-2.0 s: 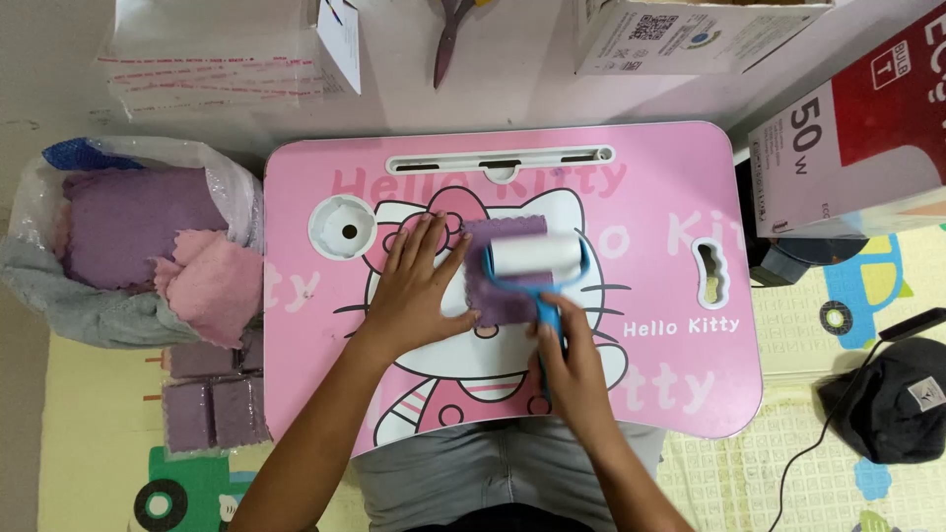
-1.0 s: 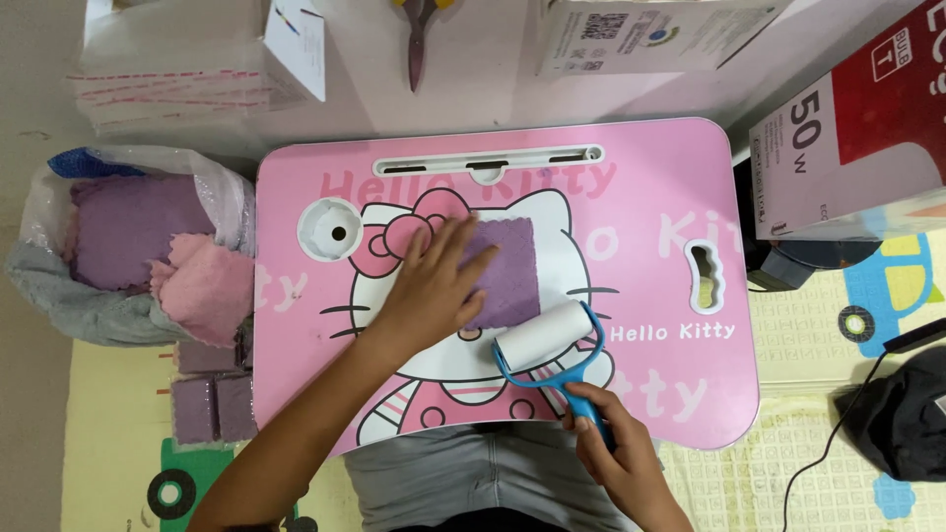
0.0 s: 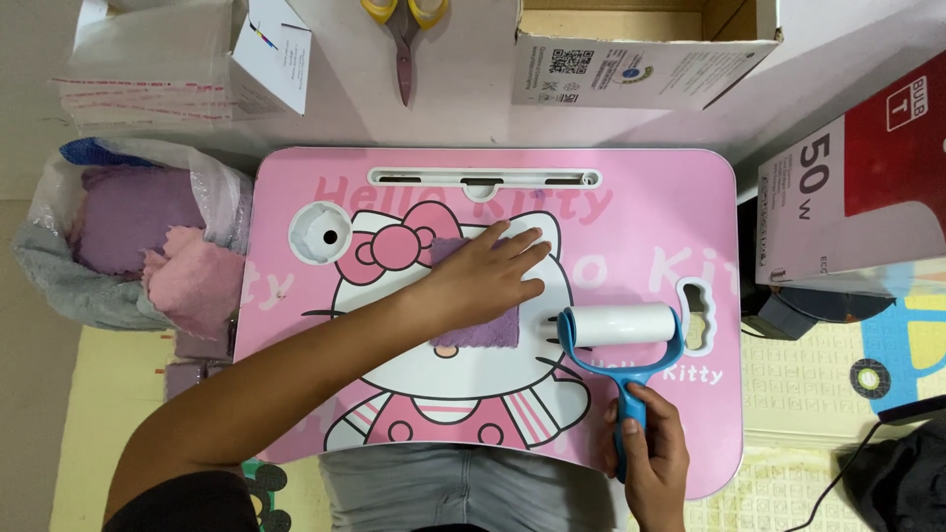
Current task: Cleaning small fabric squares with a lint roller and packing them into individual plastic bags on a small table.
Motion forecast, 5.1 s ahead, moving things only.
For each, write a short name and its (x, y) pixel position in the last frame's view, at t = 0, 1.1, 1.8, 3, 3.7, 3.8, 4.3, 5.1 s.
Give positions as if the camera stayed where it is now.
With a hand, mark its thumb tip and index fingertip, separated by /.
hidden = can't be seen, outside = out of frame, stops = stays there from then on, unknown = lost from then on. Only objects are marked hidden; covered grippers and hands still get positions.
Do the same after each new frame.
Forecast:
blue lint roller with white roll: (622, 327) (657, 331) (541, 328) (510, 304) (522, 337) (523, 338) (506, 235) (478, 243)
purple fabric square: (477, 296) (504, 269) (484, 271) (470, 277) stops
left hand: (514, 290)/(523, 282) (482, 270)/(487, 270) (440, 312)/(459, 284) (442, 314)/(453, 266) (438, 307)/(455, 271) (438, 307)/(455, 271) (436, 302)/(462, 274) (433, 294)/(427, 241)
right hand: (626, 421)/(631, 388) (649, 423)/(660, 390) (563, 414)/(557, 386) (533, 383)/(530, 352) (538, 425)/(537, 391) (533, 432)/(531, 392) (519, 305)/(514, 270) (506, 306)/(498, 281)

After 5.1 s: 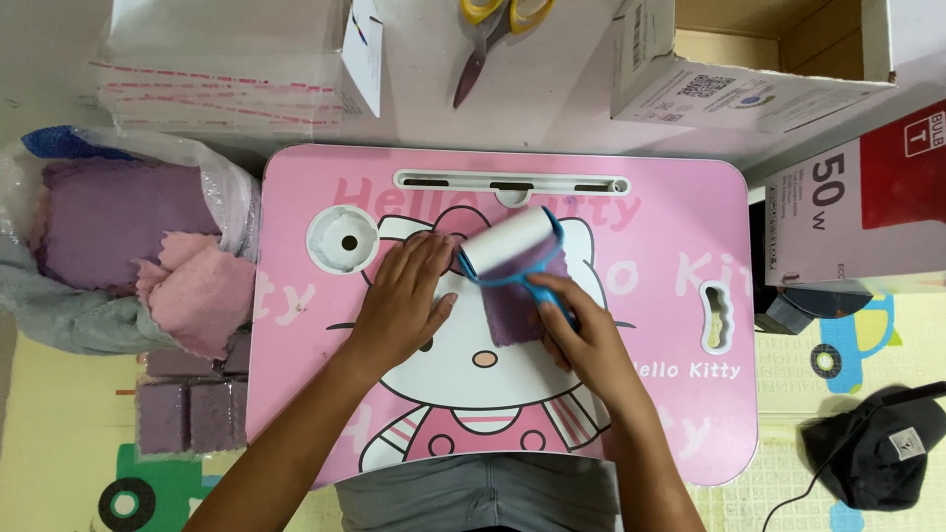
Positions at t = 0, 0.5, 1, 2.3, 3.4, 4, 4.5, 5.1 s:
blue lint roller with white roll: (507, 241) (545, 327) (541, 245) (510, 255) (532, 231) (590, 323) (877, 69) (757, 13)
left hand: (455, 294)/(450, 240) (458, 302)/(477, 268) (458, 301)/(481, 271) (449, 290)/(451, 241) (454, 292)/(471, 260) (466, 296)/(487, 263) (481, 309)/(501, 279) (476, 306)/(495, 276)
right hand: (541, 305)/(527, 279) (582, 411)/(570, 375) (558, 315)/(542, 288) (541, 319)/(523, 302) (549, 297)/(534, 278) (616, 417)/(604, 389) (924, 271)/outside outside

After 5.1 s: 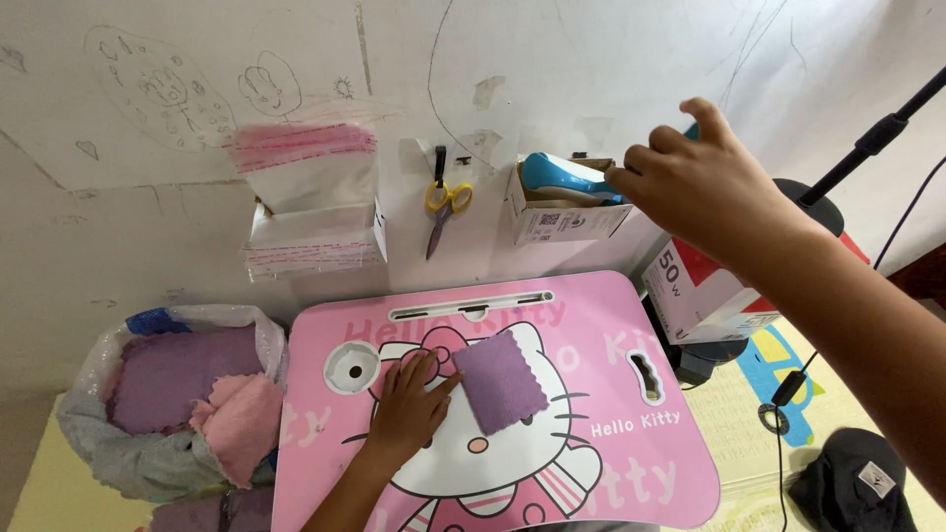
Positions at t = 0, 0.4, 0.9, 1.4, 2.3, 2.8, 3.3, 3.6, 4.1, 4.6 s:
purple fabric square: (500, 381) (500, 381) (500, 381) (500, 381) (493, 378) (485, 383) (478, 378) (483, 380) stops
left hand: (445, 397)/(457, 370) (445, 396)/(458, 368) (445, 395)/(458, 366) (447, 398)/(455, 362) (459, 366)/(447, 339) (448, 364)/(448, 326) (446, 350)/(454, 339) (449, 369)/(458, 357) (447, 391)/(459, 384) (450, 392)/(460, 387)
right hand: (668, 195)/(616, 167) (646, 171)/(621, 166) (614, 175)/(600, 179) (603, 268)/(530, 258) (503, 350)/(495, 317) (502, 363)/(499, 337) (502, 349)/(501, 340) (509, 366)/(508, 355) (515, 385)/(510, 379) (513, 386)/(508, 382)

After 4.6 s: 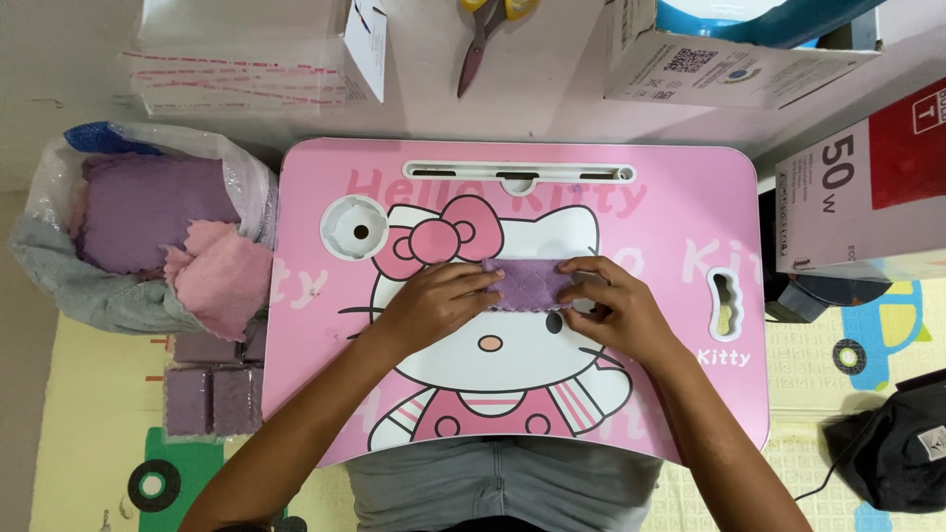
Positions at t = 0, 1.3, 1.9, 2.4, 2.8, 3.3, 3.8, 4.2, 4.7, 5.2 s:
blue lint roller with white roll: (720, 12) (720, 12) (720, 12) (720, 12) (720, 12) (690, 46) (700, 36) outside (647, 270) (558, 301)
purple fabric square: (528, 285) (521, 274) (512, 272) (508, 271) (511, 279) stops
left hand: (487, 299)/(500, 295) (478, 281)/(492, 283) (458, 269)/(480, 253) (465, 273)/(484, 253) (471, 289)/(497, 267) (471, 307)/(487, 274) (470, 307)/(487, 274) (471, 304)/(486, 271) (469, 287)/(484, 254) (463, 284)/(478, 256)
right hand: (565, 306)/(559, 300) (549, 313)/(544, 313) (504, 353)/(499, 334) (520, 349)/(510, 332) (701, 202)/(657, 212) (868, 59)/(784, 44) (881, 44)/(795, 34) outside (739, 387)/(731, 327) (585, 383)/(590, 351)

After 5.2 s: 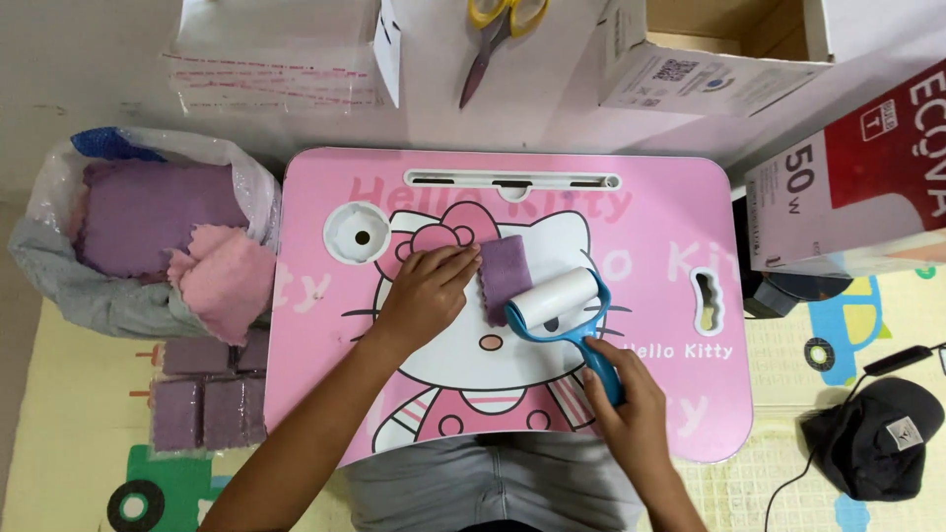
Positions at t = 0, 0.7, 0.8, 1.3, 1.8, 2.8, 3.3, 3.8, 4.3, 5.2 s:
blue lint roller with white roll: (554, 299) (539, 267) (548, 290) (498, 268) (525, 287) (537, 282) (515, 277) (523, 283) (538, 285) (544, 304)
right hand: (585, 375)/(588, 343) (566, 332)/(563, 304) (577, 357)/(573, 328) (557, 312)/(546, 295) (580, 342)/(568, 318) (562, 359)/(562, 321) (583, 317)/(570, 296) (587, 327)/(573, 306) (571, 363)/(568, 325) (595, 371)/(585, 337)

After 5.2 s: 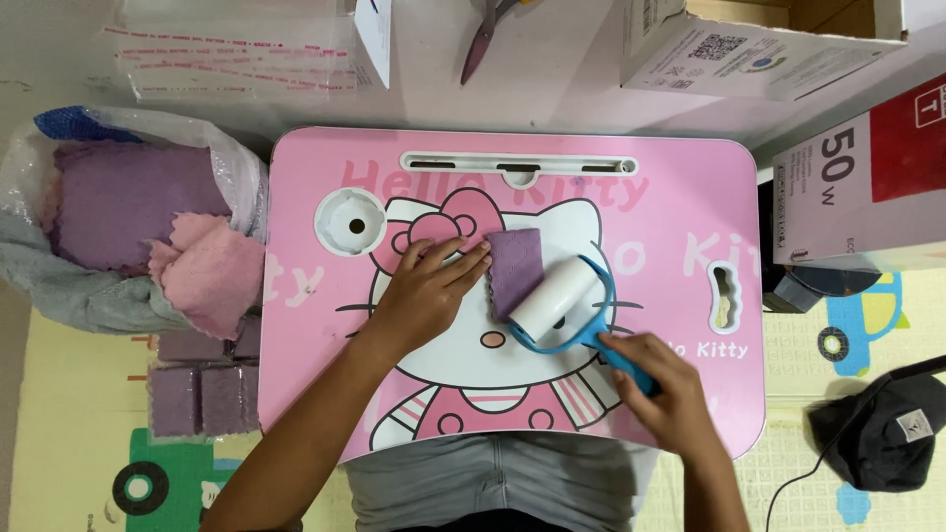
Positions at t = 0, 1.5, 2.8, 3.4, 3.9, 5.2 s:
blue lint roller with white roll: (556, 299) (626, 288) (637, 280) (549, 321) (505, 260) (522, 276)
purple fabric square: (516, 272) (530, 278) (517, 276) (495, 276) stops
left hand: (465, 281)/(486, 253) (511, 285)/(552, 260) (484, 276)/(482, 280) (447, 290)/(460, 256) (451, 292)/(452, 252) (452, 288)/(483, 253)
right hand: (610, 374)/(601, 337) (655, 374)/(664, 344) (656, 371)/(667, 339) (593, 409)/(590, 377) (541, 341)/(541, 307) (593, 330)/(573, 311)

